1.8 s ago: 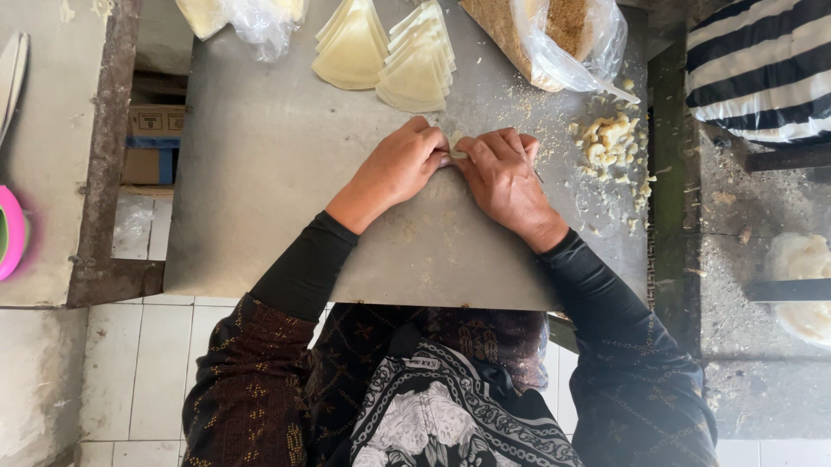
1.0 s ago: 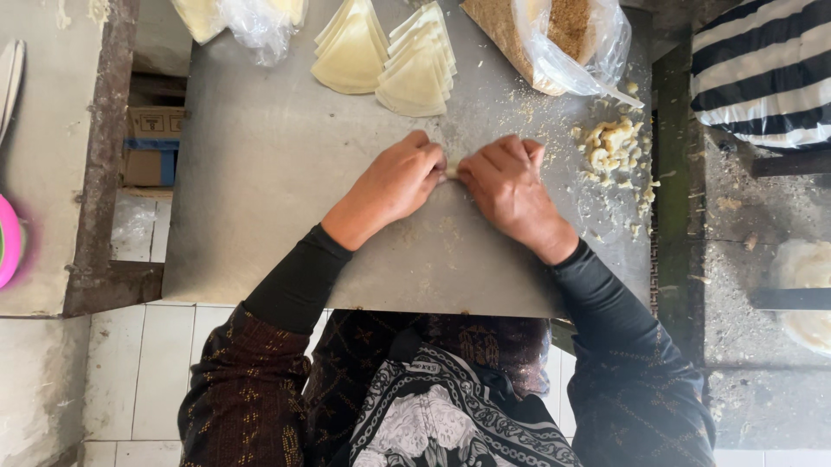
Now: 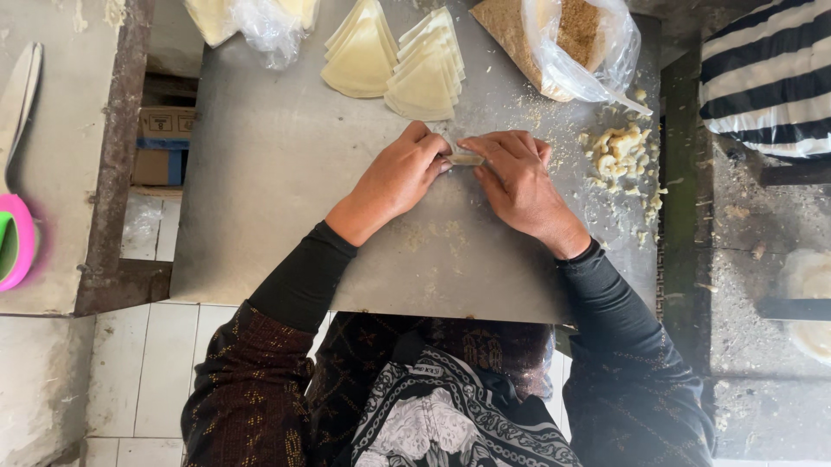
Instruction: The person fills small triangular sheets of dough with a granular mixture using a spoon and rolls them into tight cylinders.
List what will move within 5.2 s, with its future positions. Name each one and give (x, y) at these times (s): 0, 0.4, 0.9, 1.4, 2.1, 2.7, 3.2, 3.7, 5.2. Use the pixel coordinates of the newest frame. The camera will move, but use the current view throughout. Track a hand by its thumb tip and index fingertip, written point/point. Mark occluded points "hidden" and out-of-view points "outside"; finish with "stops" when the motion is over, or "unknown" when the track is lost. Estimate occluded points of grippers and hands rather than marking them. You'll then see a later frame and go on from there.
small rolled dough cylinder: (464, 158) (461, 161) (465, 154) (458, 158) (457, 153) (475, 166) (828, 57) hidden hidden
left hand: (449, 165)/(442, 154) (452, 164)/(445, 154) (449, 149)/(442, 151) (462, 165)/(467, 153) (457, 163)/(460, 146) (460, 155)/(468, 161) (343, 85)/(321, 63) (331, 72)/(317, 61) (327, 74)/(323, 63)
right hand: (478, 177)/(465, 143) (469, 176)/(464, 157) (476, 173)/(484, 145) (476, 172)/(499, 141) (503, 163)/(512, 143) (473, 181)/(491, 142) (764, 93)/outside unknown

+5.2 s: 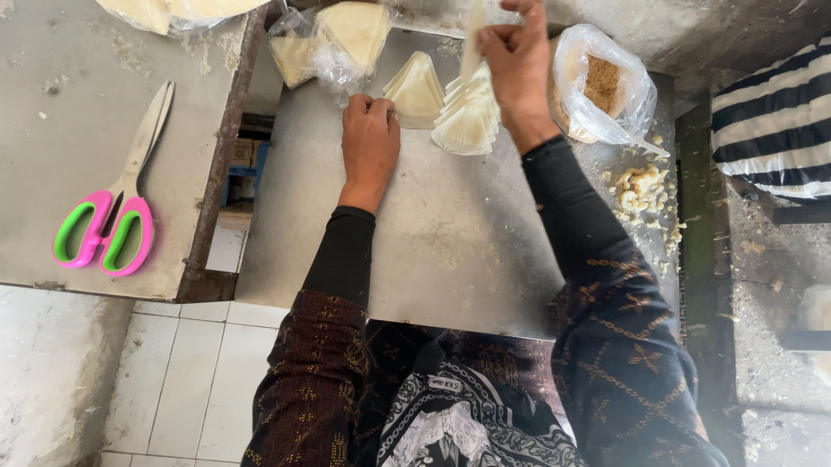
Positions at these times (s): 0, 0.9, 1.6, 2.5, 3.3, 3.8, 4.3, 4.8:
triangular dough sheet: (473, 45) (514, 192) (512, 204) stops
white plastic spoon: (643, 144) (643, 144) (643, 144) (628, 126) (649, 109) (570, 182) (537, 210) (543, 206)
left hand: (393, 116)/(391, 108) (493, 202)/(486, 192) (491, 207)/(484, 199) (492, 208)/(487, 202) (492, 205)/(487, 203) stops
right hand: (485, 35)/(504, 5) (514, 227)/(507, 203) (546, 205)/(522, 181) (643, 140)/(646, 126) (683, 135)/(675, 130) (616, 200)/(607, 191) (577, 218)/(569, 214) (582, 216)/(575, 211)

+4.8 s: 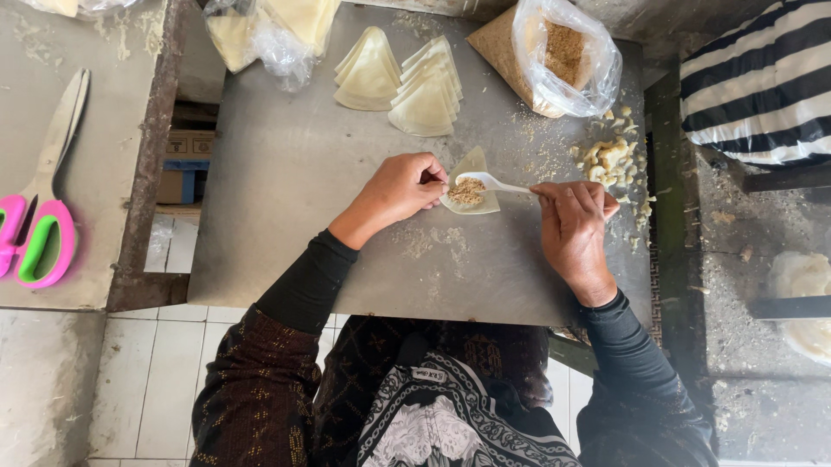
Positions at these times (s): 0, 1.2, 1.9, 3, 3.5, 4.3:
white plastic spoon: (501, 187) (603, 117) stops
left hand: (445, 185)/(442, 184) (449, 189)/(449, 180) (454, 192)/(452, 184) (457, 201)/(455, 186) (456, 202)/(454, 190) (459, 210)/(457, 197)
right hand: (544, 195)/(537, 190) (517, 201)/(514, 182) (502, 221)/(496, 198) (486, 196)/(483, 180) (474, 207)/(477, 186) (476, 214)/(473, 197)

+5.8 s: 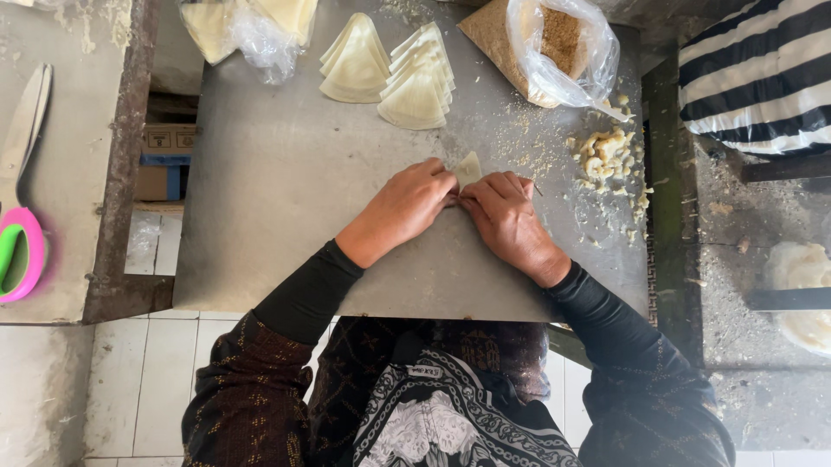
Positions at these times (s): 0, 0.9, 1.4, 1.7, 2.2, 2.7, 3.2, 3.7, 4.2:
left hand: (450, 200)/(446, 190) (449, 190)/(441, 183) (450, 188)/(443, 180) (452, 183)/(441, 177) (451, 182)/(445, 175) (455, 171)/(447, 165) (453, 167)/(448, 162) (455, 176)/(448, 168) (452, 173)/(452, 158)
right hand: (466, 204)/(465, 195) (466, 200)/(466, 191) (464, 198)/(466, 189) (465, 189)/(467, 180) (468, 189)/(470, 179) (473, 181)/(475, 169) (475, 184)/(473, 168) (476, 181)/(474, 170) (489, 185)/(474, 150)

